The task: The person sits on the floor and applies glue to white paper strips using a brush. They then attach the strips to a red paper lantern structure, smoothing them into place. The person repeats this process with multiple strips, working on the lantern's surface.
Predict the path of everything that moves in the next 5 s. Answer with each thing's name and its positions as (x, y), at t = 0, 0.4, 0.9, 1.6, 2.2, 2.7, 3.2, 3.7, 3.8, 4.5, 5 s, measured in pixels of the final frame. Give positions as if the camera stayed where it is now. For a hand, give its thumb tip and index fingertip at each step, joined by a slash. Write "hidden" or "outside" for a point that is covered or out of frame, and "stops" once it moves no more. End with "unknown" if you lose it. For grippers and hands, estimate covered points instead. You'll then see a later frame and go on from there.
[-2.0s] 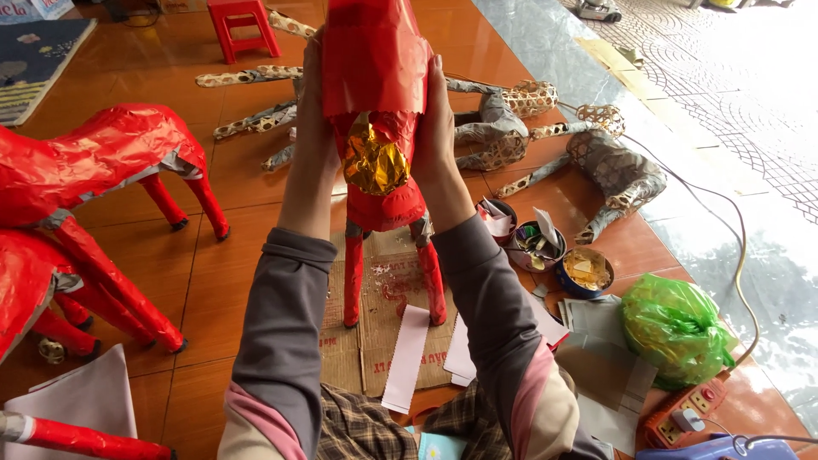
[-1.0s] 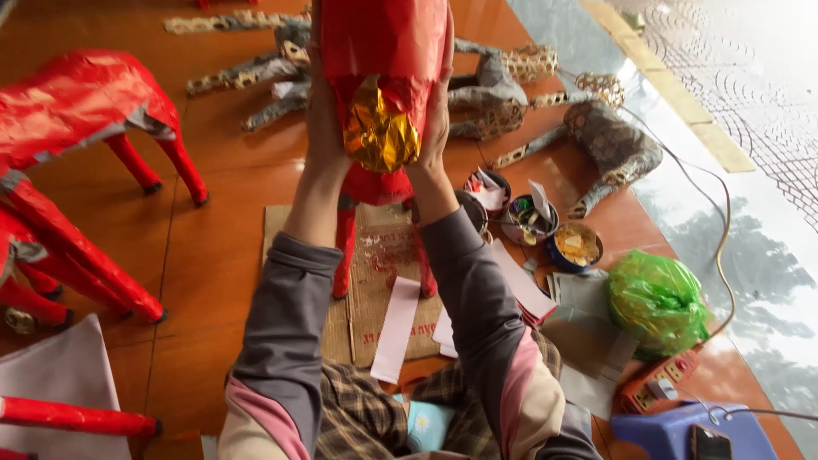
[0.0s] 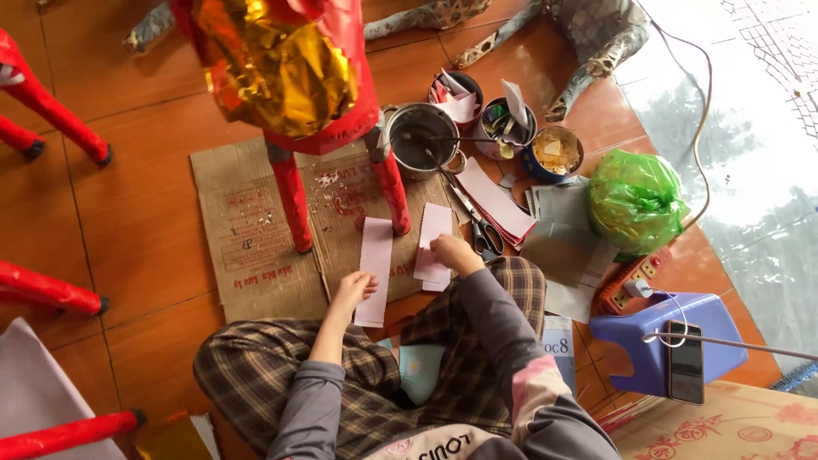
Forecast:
paper strip, red with white back: (433, 240) (385, 263) (358, 255) (365, 253) (356, 263) (356, 265) (354, 265) (352, 267) (354, 268) (355, 268) (344, 251)
thin glue brush: (442, 167) (442, 167) (434, 157) (417, 183) (447, 232) (364, 255) (387, 304) (386, 284) (378, 274) (366, 256) (376, 253)
left hand: (369, 273)/(374, 274) (375, 277)/(380, 279) (348, 265)/(347, 264) (354, 267)/(342, 264) (357, 276)/(357, 273) (358, 278)/(356, 276) (356, 280)/(361, 282) (352, 282)/(352, 284) (355, 281)/(353, 283) (355, 282)/(355, 283) (335, 250)/(342, 243)
right hand: (433, 260)/(436, 256) (389, 311)/(379, 282) (435, 170)/(439, 169) (426, 201)/(421, 203) (450, 237)/(439, 230) (390, 268)/(377, 263) (418, 317)/(412, 314) (419, 305)/(407, 292) (409, 296)/(392, 284) (394, 277)/(379, 266) (416, 285)/(405, 273)

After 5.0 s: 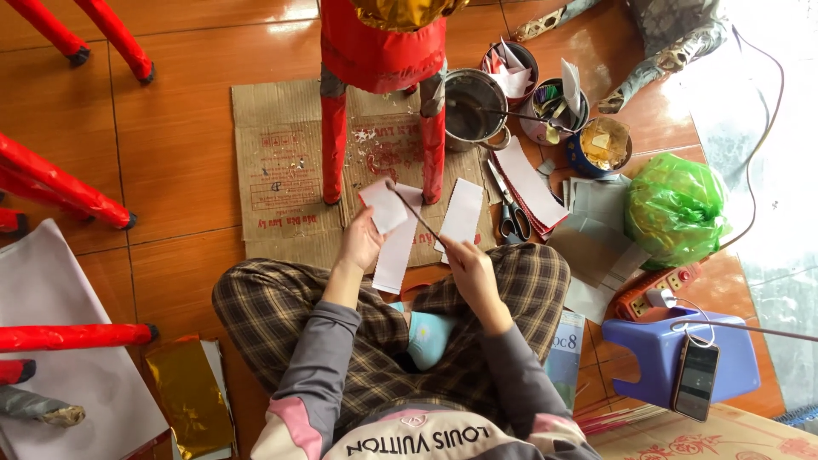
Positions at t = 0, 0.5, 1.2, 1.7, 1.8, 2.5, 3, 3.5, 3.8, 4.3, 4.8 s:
paper strip, red with white back: (383, 206) (375, 186) (393, 183) (384, 162) (381, 166) (409, 125) outside outside outside outside outside
thin glue brush: (415, 213) (429, 230) (477, 142) stops
left hand: (370, 205)/(377, 200) (363, 192)/(368, 186) (382, 196)/(397, 189) (407, 222)/(366, 153) (394, 209)/(356, 154) (306, 148)/(306, 133) unknown
right hand: (449, 252)/(440, 239) (460, 269)/(454, 253) (418, 223)/(414, 188) (435, 193)/(433, 187) (443, 200)/(442, 192) (648, 187)/(605, 163) outside outside outside outside outside

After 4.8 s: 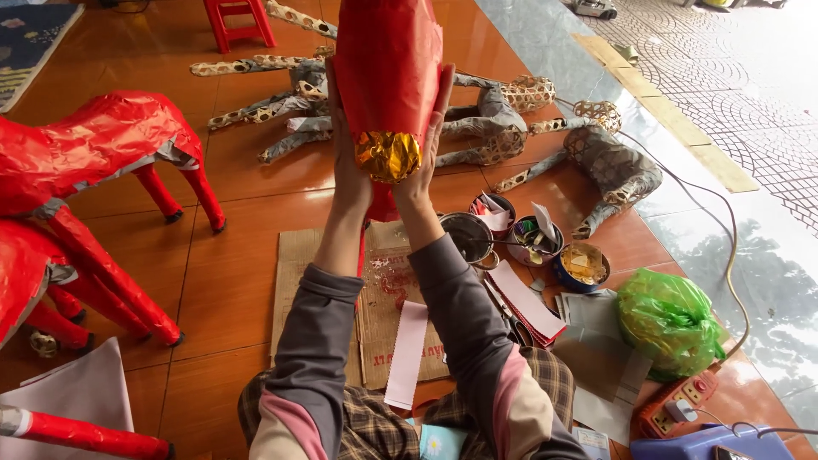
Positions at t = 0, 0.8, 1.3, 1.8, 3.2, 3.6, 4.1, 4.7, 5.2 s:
paper strip, red with white back: (387, 100) (390, 115) (391, 123) stops
paper strip, red with white back: (466, 340) (466, 340) (468, 322) (421, 349) (396, 326) (396, 331) stops
thin glue brush: (466, 258) (466, 258) (466, 258) (466, 258) (455, 263) (486, 267) (403, 326) (408, 376) (410, 333)
left hand: (339, 110)/(328, 64) (308, 224)/(296, 198) (398, 346)/(404, 345) (419, 356)/(420, 350) (394, 338)/(388, 332) (390, 344)/(388, 339) (392, 349)/(388, 346) (389, 354)/(388, 356) (388, 351)/(384, 356)
right hand: (440, 115)/(454, 71) (490, 215)/(502, 182) (458, 348)/(465, 338) (438, 349)/(442, 352) (468, 280)/(461, 287) (490, 287)/(483, 278) (426, 343)/(415, 334) (435, 395)/(428, 388) (436, 360)/(421, 346)

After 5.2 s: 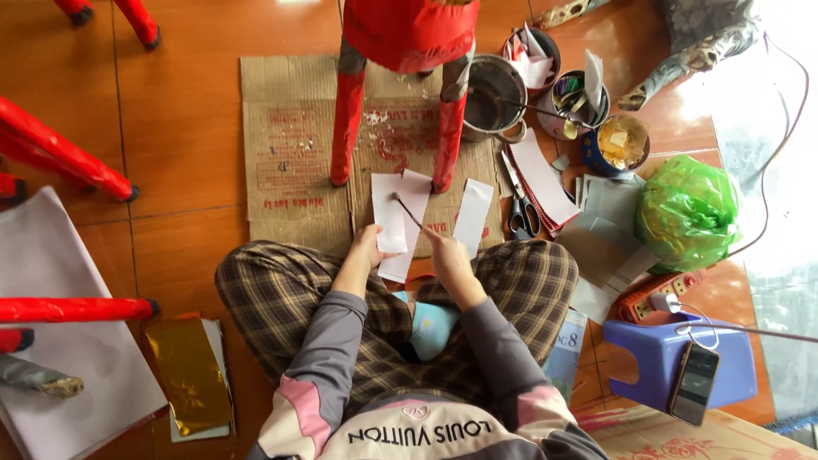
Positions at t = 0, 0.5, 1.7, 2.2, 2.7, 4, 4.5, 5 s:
paper strip, red with white back: (389, 212) (389, 212) (409, 168) (427, 200) hidden outside outside outside
thin glue brush: (410, 215) (412, 197) (512, 133) (536, 161) (611, 249) stops
left hand: (382, 227)/(377, 229) (382, 226)/(378, 229) (392, 162)/(407, 154) (422, 201)/(385, 154) unknown
right hand: (438, 247)/(423, 230) (428, 230)/(417, 212) (533, 174)/(526, 165) (477, 179)/(473, 170) outside outside outside unknown

